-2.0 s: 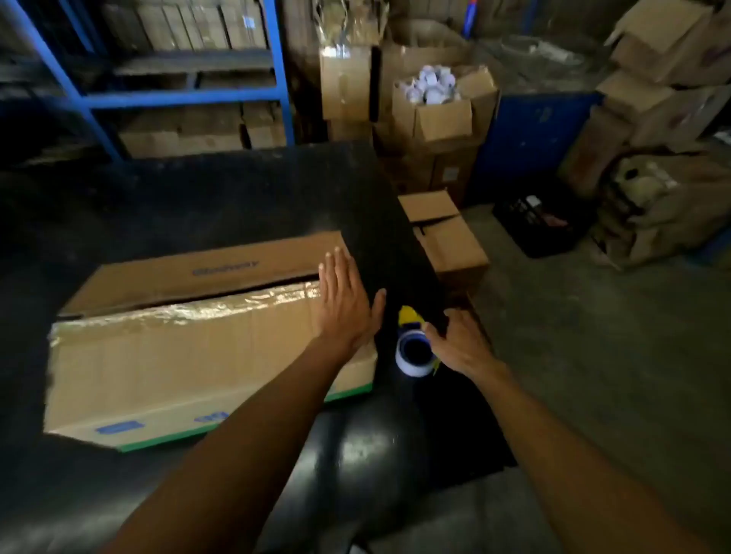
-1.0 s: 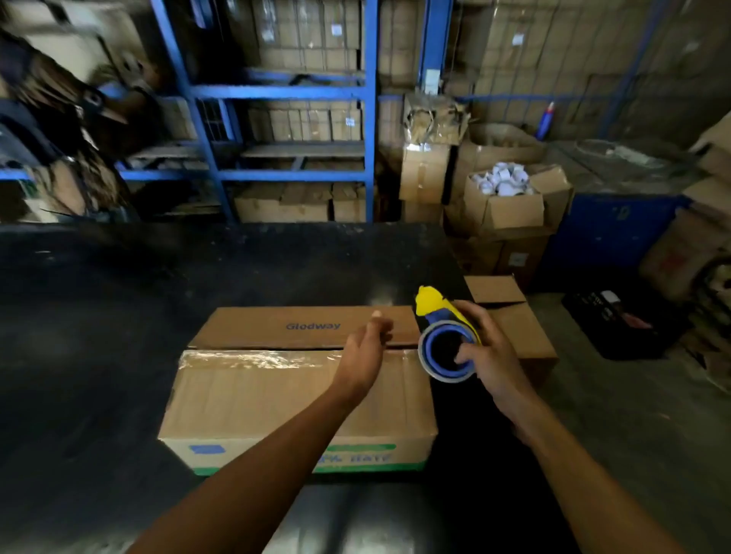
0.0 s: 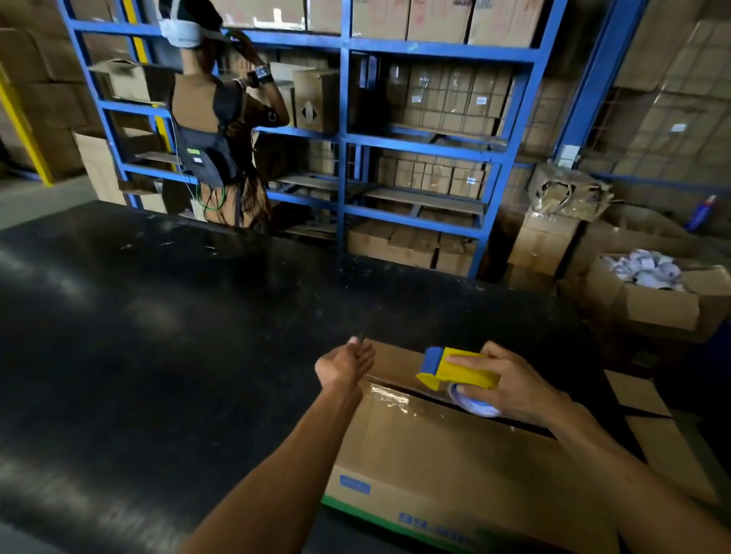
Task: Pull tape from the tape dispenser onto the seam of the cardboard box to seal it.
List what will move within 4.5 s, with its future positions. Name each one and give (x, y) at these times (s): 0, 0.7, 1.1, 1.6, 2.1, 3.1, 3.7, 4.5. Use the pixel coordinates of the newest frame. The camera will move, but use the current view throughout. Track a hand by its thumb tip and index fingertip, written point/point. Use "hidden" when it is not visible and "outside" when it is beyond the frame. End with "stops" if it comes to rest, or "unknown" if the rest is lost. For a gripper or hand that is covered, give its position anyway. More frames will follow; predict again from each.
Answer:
brown Glodway cardboard box: (463, 455) (463, 455) (463, 455) (463, 455) (456, 436) (455, 446) (449, 444) (446, 441)
yellow and blue tape dispenser: (460, 378) (429, 398) (428, 398) (431, 400) (471, 405) (561, 431) (567, 433) (663, 461)
left hand: (358, 343)/(365, 348) (319, 373)/(329, 381) (354, 381)/(349, 381) (387, 402)/(383, 374) (385, 405)/(382, 374) (447, 440)/(431, 393) (539, 473)/(501, 411) (612, 506)/(571, 431)
right hand: (460, 392)/(450, 363) (439, 408)/(424, 386) (439, 409)/(423, 385) (439, 408)/(422, 382) (476, 421)/(459, 392) (556, 444)/(532, 417) (560, 444)/(534, 417) (666, 480)/(629, 445)

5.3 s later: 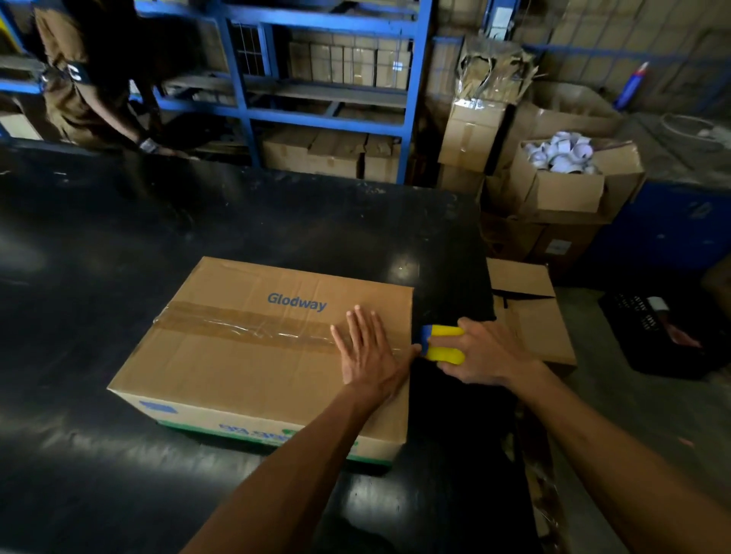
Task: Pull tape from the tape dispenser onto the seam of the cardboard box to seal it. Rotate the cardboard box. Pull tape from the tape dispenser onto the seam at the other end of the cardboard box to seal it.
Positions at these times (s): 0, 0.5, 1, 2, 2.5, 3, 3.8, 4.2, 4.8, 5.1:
brown Glodway cardboard box: (274, 354) (281, 344) (282, 365) (254, 376) (254, 376) (254, 376) (254, 376) (254, 376) (260, 374) (277, 364)
yellow and blue tape dispenser: (444, 345) (408, 310) (328, 363) (204, 460) (255, 488) (257, 481) (258, 475) (264, 475) (354, 486) (359, 483)
left hand: (417, 343)/(371, 309) (354, 416)/(358, 347) (278, 471)/(322, 403) (202, 410)/(213, 419) (147, 432)/(160, 431) (157, 439)/(164, 428) (204, 453)/(218, 411) (212, 455)/(226, 414) (211, 470)/(233, 415) (308, 460)/(325, 412)
right hand: (438, 361)/(427, 335) (397, 300)/(406, 275) (311, 354)/(333, 321) (203, 487)/(209, 426) (256, 524)/(243, 459) (251, 526)/(252, 469) (251, 514)/(250, 457) (261, 523)/(254, 469) (361, 533)/(343, 473) (368, 531)/(345, 471)

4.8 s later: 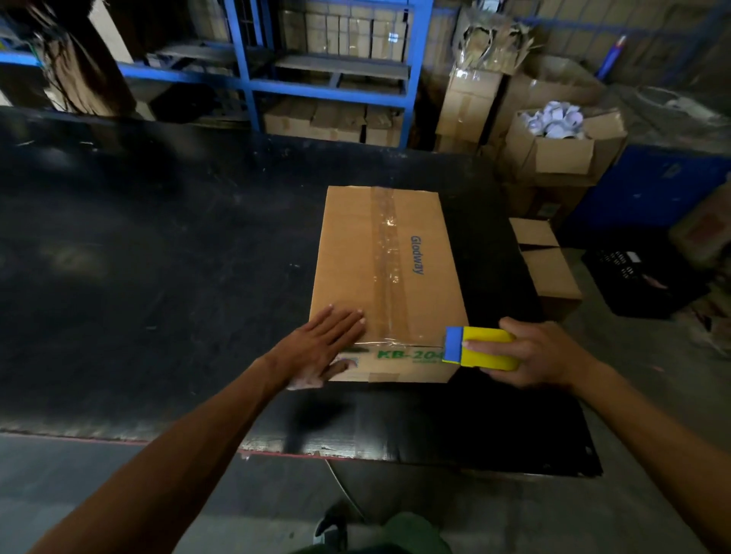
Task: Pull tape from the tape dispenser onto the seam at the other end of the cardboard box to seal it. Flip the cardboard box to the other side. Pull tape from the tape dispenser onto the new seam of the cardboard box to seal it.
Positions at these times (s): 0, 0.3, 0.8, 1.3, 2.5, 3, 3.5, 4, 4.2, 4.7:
brown Glodway cardboard box: (386, 282) (387, 280) (397, 283) (399, 282) (410, 311) (377, 295) (391, 279) (405, 288) (405, 289) (419, 285)
yellow and blue tape dispenser: (480, 348) (481, 348) (535, 350) (490, 360) (493, 281) (527, 279) (519, 277) (475, 295) (473, 304) (459, 310)
left hand: (352, 359)/(361, 319) (421, 351)/(427, 316) (420, 352)/(426, 316) (423, 351)/(429, 317) (389, 377)/(379, 300) (420, 317)/(402, 280) (414, 342)/(413, 290) (373, 354)/(398, 308) (383, 352)/(402, 307) (388, 266)/(423, 295)
right hand: (490, 377)/(470, 341) (491, 379)/(470, 341) (546, 375)/(524, 345) (508, 394)/(488, 366) (487, 273)/(493, 252) (525, 268)/(533, 251) (517, 268)/(525, 252) (468, 288)/(469, 262) (465, 297)/(466, 270) (462, 332)/(457, 292)

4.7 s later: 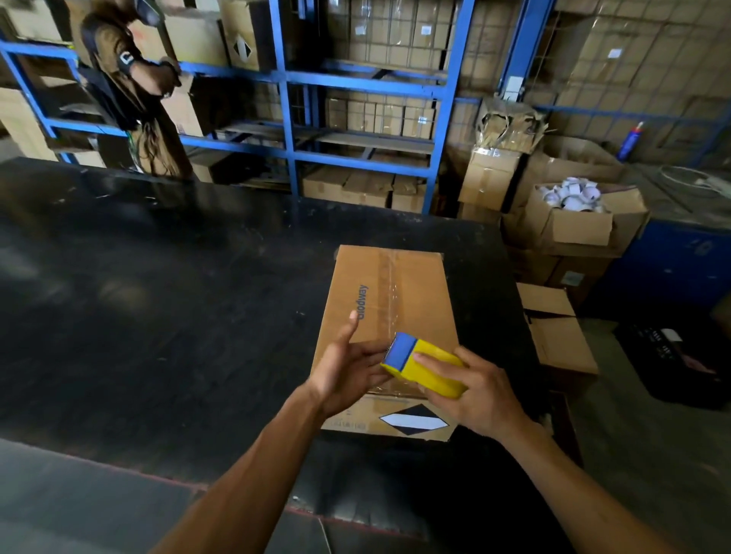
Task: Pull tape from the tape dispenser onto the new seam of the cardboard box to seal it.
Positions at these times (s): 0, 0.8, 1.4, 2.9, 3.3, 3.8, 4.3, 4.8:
brown Glodway cardboard box: (388, 337) (388, 337) (388, 337) (388, 337) (394, 335) (396, 333) stops
yellow and blue tape dispenser: (424, 366) (435, 397) (398, 399) (448, 396) (449, 395) (479, 393) (507, 398) (529, 402)
left hand: (362, 318)/(397, 348) (326, 376)/(333, 378) (306, 385)/(309, 380) (339, 394)/(345, 371) (401, 394)/(404, 364) (398, 397)/(402, 363) (444, 401)/(451, 370) (438, 400)/(446, 371)
right hand: (426, 388)/(422, 347) (435, 418)/(420, 382) (404, 424)/(389, 399) (459, 431)/(439, 397) (462, 430)/(439, 398) (487, 425)/(467, 389) (514, 431)/(493, 393) (539, 436)/(515, 402)

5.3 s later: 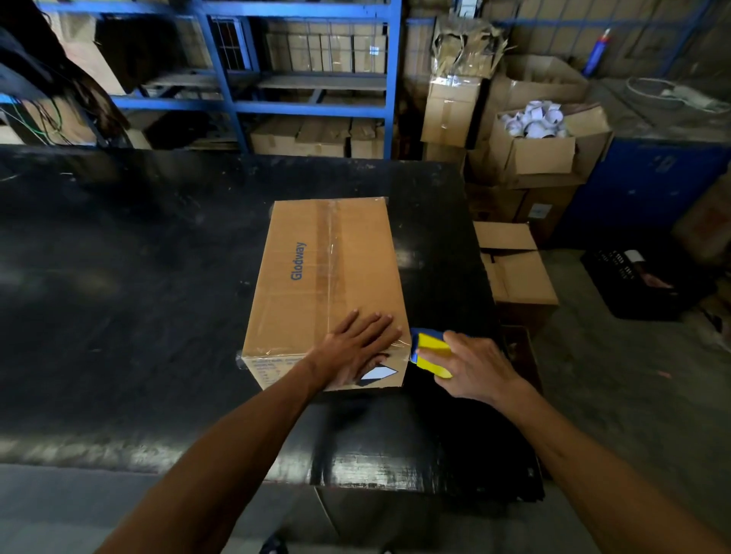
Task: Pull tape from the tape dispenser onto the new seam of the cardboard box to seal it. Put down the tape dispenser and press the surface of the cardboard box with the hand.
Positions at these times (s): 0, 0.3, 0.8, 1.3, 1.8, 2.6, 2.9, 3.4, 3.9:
brown Glodway cardboard box: (329, 289) (327, 293) (329, 291) (328, 289) (299, 286) (298, 281) stops
yellow and blue tape dispenser: (434, 353) (455, 356) (463, 386) stops
left hand: (381, 355)/(393, 326) (398, 365)/(410, 341) (417, 339)/(376, 298) (414, 340)/(347, 308) (320, 380)/(289, 312) (259, 322)/(259, 282) (259, 318)/(260, 277) (261, 316)/(262, 278) (258, 323)/(246, 274)
right hand: (441, 387)/(427, 357) (449, 348)/(450, 330) (474, 377)/(470, 377) (421, 313)/(439, 296) (327, 329)/(341, 311) (312, 321)/(330, 288) (310, 316)/(330, 283) (311, 316)/(329, 285) (321, 310)/(338, 288)

